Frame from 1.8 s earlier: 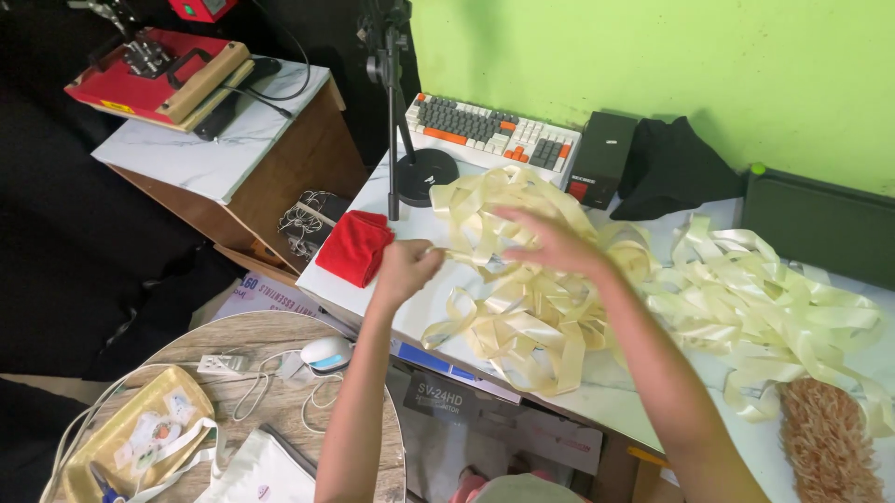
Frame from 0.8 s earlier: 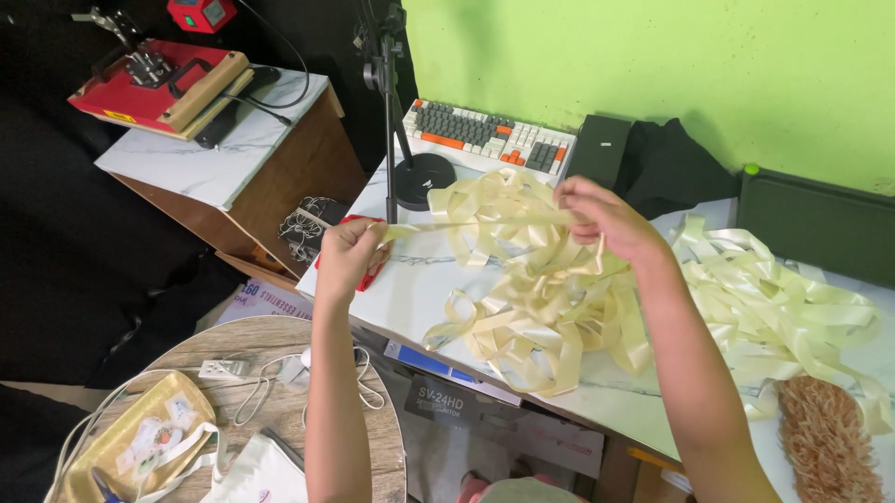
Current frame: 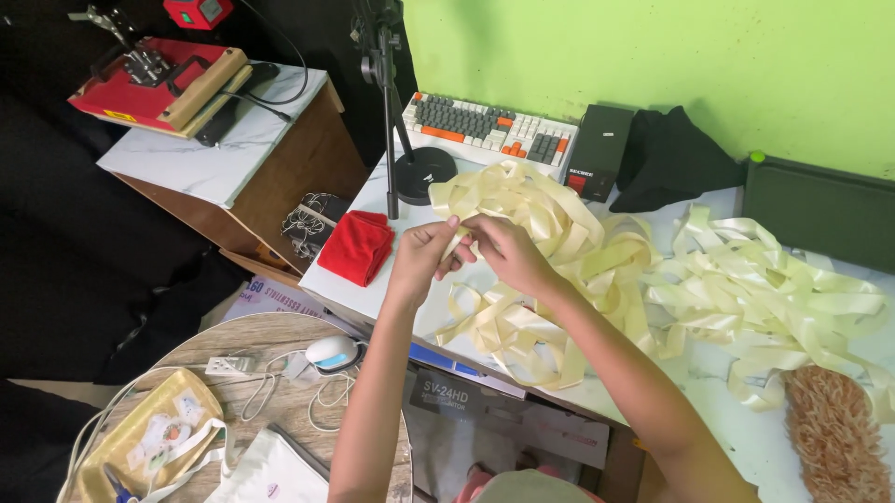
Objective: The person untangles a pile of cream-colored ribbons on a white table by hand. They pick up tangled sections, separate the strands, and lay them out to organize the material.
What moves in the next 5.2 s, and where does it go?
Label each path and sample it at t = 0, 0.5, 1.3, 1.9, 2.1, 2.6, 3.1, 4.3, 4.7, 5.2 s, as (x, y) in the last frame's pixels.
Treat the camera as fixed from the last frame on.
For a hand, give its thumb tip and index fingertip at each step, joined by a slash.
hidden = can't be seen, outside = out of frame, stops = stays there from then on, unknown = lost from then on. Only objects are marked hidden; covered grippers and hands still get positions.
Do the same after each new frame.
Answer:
tangled cream satin ribbon: (538, 265) (531, 257) (538, 267) (545, 264) (542, 264) (532, 268) (543, 265) (538, 267) (538, 263) (541, 242)
left hand: (450, 216)/(468, 242) (433, 245)/(439, 196) (327, 205)/(344, 216) (308, 220)/(323, 235) (394, 233)/(404, 240) (498, 222)/(506, 232) (433, 206)/(440, 198) (495, 234)/(480, 241) (493, 238)/(485, 264) (476, 218)/(491, 244)
right hand: (476, 247)/(461, 229) (504, 287)/(495, 298) (549, 233)/(538, 222) (648, 146)/(645, 132) (572, 197)/(584, 185) (518, 221)/(527, 234) (542, 255)/(544, 243) (528, 241)/(518, 232) (538, 240)/(537, 221) (507, 250)/(496, 230)

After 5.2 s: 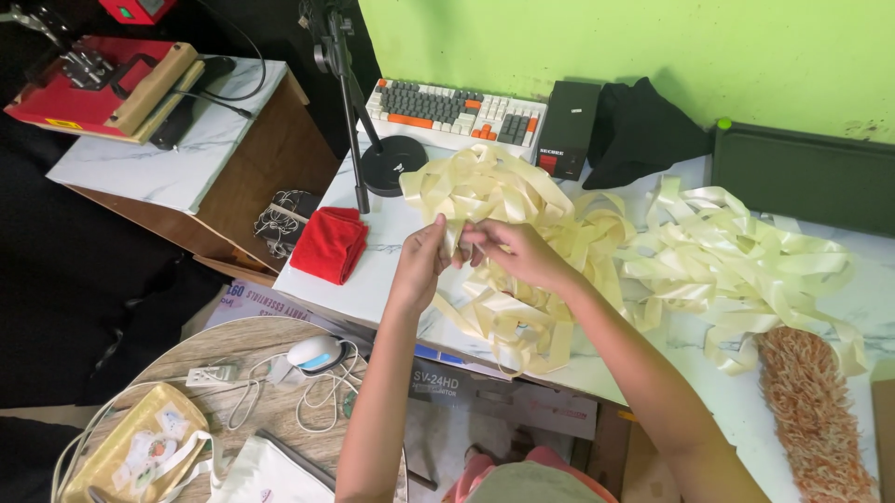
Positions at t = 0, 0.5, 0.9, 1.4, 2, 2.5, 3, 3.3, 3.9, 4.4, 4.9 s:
tangled cream satin ribbon: (510, 238) (512, 244) (508, 250) (519, 249) (510, 231) (503, 255) (524, 257) (520, 254) (515, 251) (507, 227) (511, 244)
left hand: (442, 218)/(460, 244) (420, 242)/(420, 180) (443, 242)/(437, 231) (393, 235)/(391, 260) (449, 253)/(453, 272) (390, 256)/(387, 282) (239, 251)/(250, 280) (259, 250)/(269, 271) (393, 235)/(398, 263) (445, 205)/(470, 215) (425, 230)/(427, 168)
right hand: (477, 249)/(464, 229) (501, 287)/(498, 293) (544, 257)/(531, 258) (611, 189)/(603, 184) (467, 268)/(453, 251) (521, 243)/(514, 252) (591, 210)/(587, 202) (595, 183)/(594, 194) (544, 218)/(539, 179) (497, 238)/(486, 233) (524, 306)/(499, 305)

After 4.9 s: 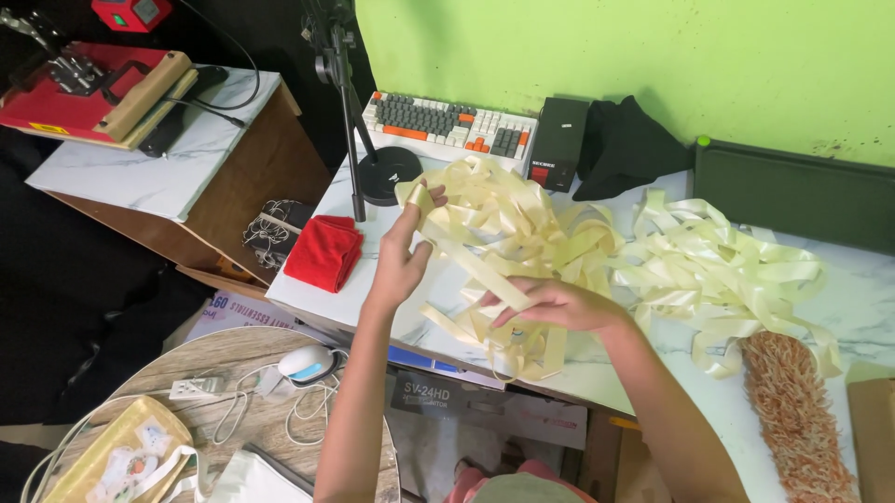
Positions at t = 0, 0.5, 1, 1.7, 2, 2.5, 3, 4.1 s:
tangled cream satin ribbon: (506, 254) (515, 259) (519, 262) (512, 266) (511, 276) (508, 268) (532, 260) (517, 257)
left hand: (421, 241)/(424, 180) (413, 247)/(408, 254) (298, 228)/(309, 238) (394, 231)/(415, 238) (478, 226)/(492, 249) (407, 226)/(417, 219) (303, 239)/(324, 234) (396, 238)/(386, 267)
right hand: (519, 315)/(494, 314) (598, 211)/(591, 204) (571, 217)/(560, 215) (520, 246)/(544, 269) (488, 240)/(510, 240) (549, 260)/(542, 243) (666, 170)/(663, 169) (559, 243)/(550, 208)

